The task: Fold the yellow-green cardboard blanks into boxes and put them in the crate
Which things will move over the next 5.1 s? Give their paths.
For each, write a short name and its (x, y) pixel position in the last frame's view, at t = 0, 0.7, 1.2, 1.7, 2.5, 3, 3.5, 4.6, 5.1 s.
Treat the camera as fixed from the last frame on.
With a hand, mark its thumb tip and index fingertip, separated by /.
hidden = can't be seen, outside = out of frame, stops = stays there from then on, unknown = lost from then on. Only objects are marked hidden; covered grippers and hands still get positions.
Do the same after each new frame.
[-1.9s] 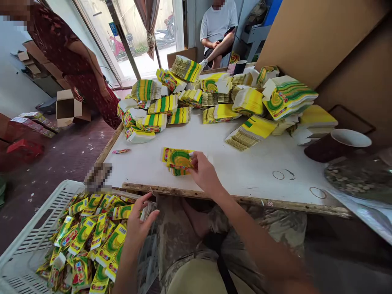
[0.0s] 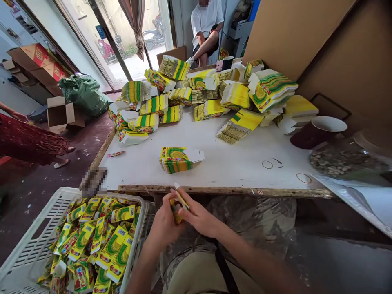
yellow-green cardboard box blank: (178, 206) (173, 198) (164, 201) (101, 230) stops
yellow-green cardboard box blank: (177, 154) (177, 154) (177, 154) (174, 153) (154, 196) (173, 201) (182, 215) (177, 202) (161, 204)
left hand: (180, 219)/(179, 199) (177, 209)/(168, 192) (166, 211)/(156, 195) unknown
right hand: (174, 212)/(170, 189) (183, 205)/(178, 200) (170, 208)/(169, 181) (182, 160)/(180, 151) (164, 208)/(163, 197) (185, 198)/(178, 200) (181, 204)/(171, 195) (184, 210)/(179, 203) (167, 205)/(164, 184)

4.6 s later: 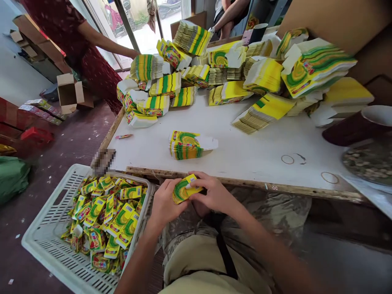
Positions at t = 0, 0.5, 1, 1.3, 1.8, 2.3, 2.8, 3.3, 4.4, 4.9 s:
yellow-green cardboard box blank: (184, 189) (167, 189) hidden hidden hidden hidden hidden hidden hidden hidden
yellow-green cardboard box blank: (187, 139) (187, 139) (185, 138) (162, 172) (166, 181) (181, 190) (182, 201) (188, 204) (184, 191) (186, 182)
left hand: (187, 199)/(184, 181) (169, 196)/(161, 181) (131, 202)/(123, 194) (163, 184)/(159, 165) (159, 184)/(162, 172) (155, 210)/(159, 170) (187, 205)/(178, 184) (193, 213)/(189, 187) (171, 185)/(169, 176) (172, 178)/(170, 177)
right hand: (190, 196)/(186, 189) (174, 190)/(172, 169) (195, 149)/(194, 138) (178, 183)/(179, 166) (176, 191)/(176, 186) (195, 189)/(188, 190) (189, 193)/(185, 178) (189, 197)/(177, 189) (197, 203)/(190, 192) (188, 193)/(192, 171)

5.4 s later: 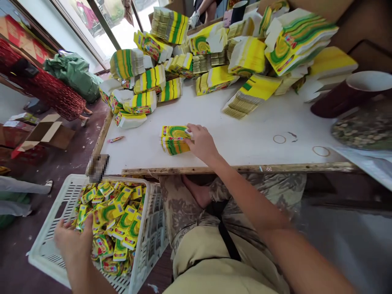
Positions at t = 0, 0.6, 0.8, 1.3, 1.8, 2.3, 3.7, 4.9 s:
yellow-green cardboard box blank: (177, 131) (147, 179) (148, 180) (174, 187) (186, 197) (180, 181) hidden hidden
yellow-green cardboard box blank: hidden (177, 131) (177, 131) (177, 131) (177, 131) (177, 131) (175, 133) (157, 176)
left hand: (92, 213)/(67, 218) (136, 181)/(146, 167) (138, 181)/(146, 172) (162, 204)/(154, 172) (191, 202)/(184, 183) (181, 190)/(170, 173) (112, 214)/(87, 210) (155, 186)/(157, 171)
right hand: (185, 140)/(184, 130) (160, 191)/(161, 174) (160, 197)/(159, 184) (190, 182)/(183, 186) (181, 191)/(171, 180) (190, 181)/(178, 166) (185, 139)/(183, 129) (169, 188)/(166, 177)

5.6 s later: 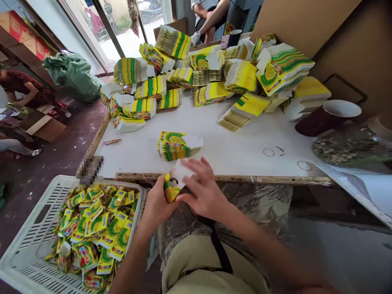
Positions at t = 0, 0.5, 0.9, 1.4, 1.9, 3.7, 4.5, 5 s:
yellow-green cardboard box blank: (172, 188) (179, 189) (180, 191) (178, 186) (173, 187) hidden hidden hidden
yellow-green cardboard box blank: (175, 138) (175, 138) (175, 138) (175, 138) (175, 138) (171, 139) (142, 185) (160, 184)
left hand: (182, 197)/(173, 175) (188, 197)/(177, 174) (185, 198)/(179, 180) (176, 200)/(171, 182) (173, 199)/(170, 180) (88, 224)/(56, 232) (129, 184)/(147, 178) (154, 184)/(154, 181)
right hand: (180, 192)/(177, 176) (177, 183)/(172, 177) (180, 184)/(173, 176) (185, 188)/(174, 171) (182, 192)/(177, 190) (180, 146)/(179, 138) (154, 203)/(154, 186) (175, 179)/(174, 182)

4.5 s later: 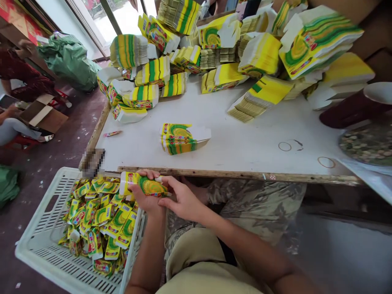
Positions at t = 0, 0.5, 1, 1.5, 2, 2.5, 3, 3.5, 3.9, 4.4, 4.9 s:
yellow-green cardboard box blank: (144, 185) (165, 184) (172, 191) (182, 192) (179, 187) (177, 182) (96, 201) stops
yellow-green cardboard box blank: (178, 131) (178, 131) (178, 131) (178, 131) (178, 131) (178, 131) (178, 131) (163, 153) (139, 183) (159, 181) (168, 179)
left hand: (130, 185)/(149, 177) (158, 183)/(157, 179) (184, 195)/(173, 175) (186, 197)/(181, 180) (179, 193)/(172, 178) (180, 190)/(172, 174) (115, 205)/(88, 199) (162, 185)/(154, 167) (134, 181)/(147, 171) (160, 180)/(157, 179) (167, 185)/(167, 182)
right hand: (158, 203)/(157, 184) (180, 178)/(179, 180) (178, 190)/(180, 167) (179, 185)/(174, 170) (188, 189)/(178, 179) (182, 190)/(177, 183) (184, 141)/(184, 128) (177, 163)/(177, 145) (157, 205)/(157, 183) (172, 191)/(169, 190) (181, 178)/(178, 180)

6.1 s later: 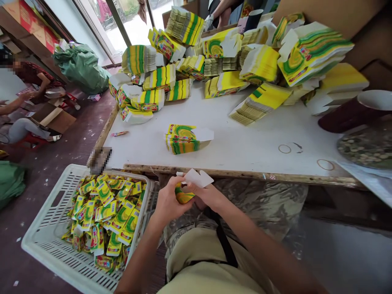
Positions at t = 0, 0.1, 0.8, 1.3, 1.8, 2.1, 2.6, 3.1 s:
yellow-green cardboard box blank: (184, 191) (183, 191) (178, 179) (130, 178) (100, 189) stops
yellow-green cardboard box blank: (183, 131) (183, 131) (183, 131) (183, 131) (177, 133) (149, 178) (167, 177) (179, 180)
left hand: (191, 197)/(184, 179) (188, 197)/(182, 180) (180, 188)/(174, 172) (141, 186)/(124, 175) (151, 183)/(144, 171) (141, 176)/(152, 161) (156, 181)/(156, 169) (187, 189)/(174, 168)
right hand: (189, 183)/(179, 176) (188, 188)/(178, 174) (186, 185)/(179, 177) (182, 165)/(184, 145) (188, 142)/(187, 129) (164, 194)/(166, 171) (185, 178)/(182, 180) (185, 172)/(183, 158)

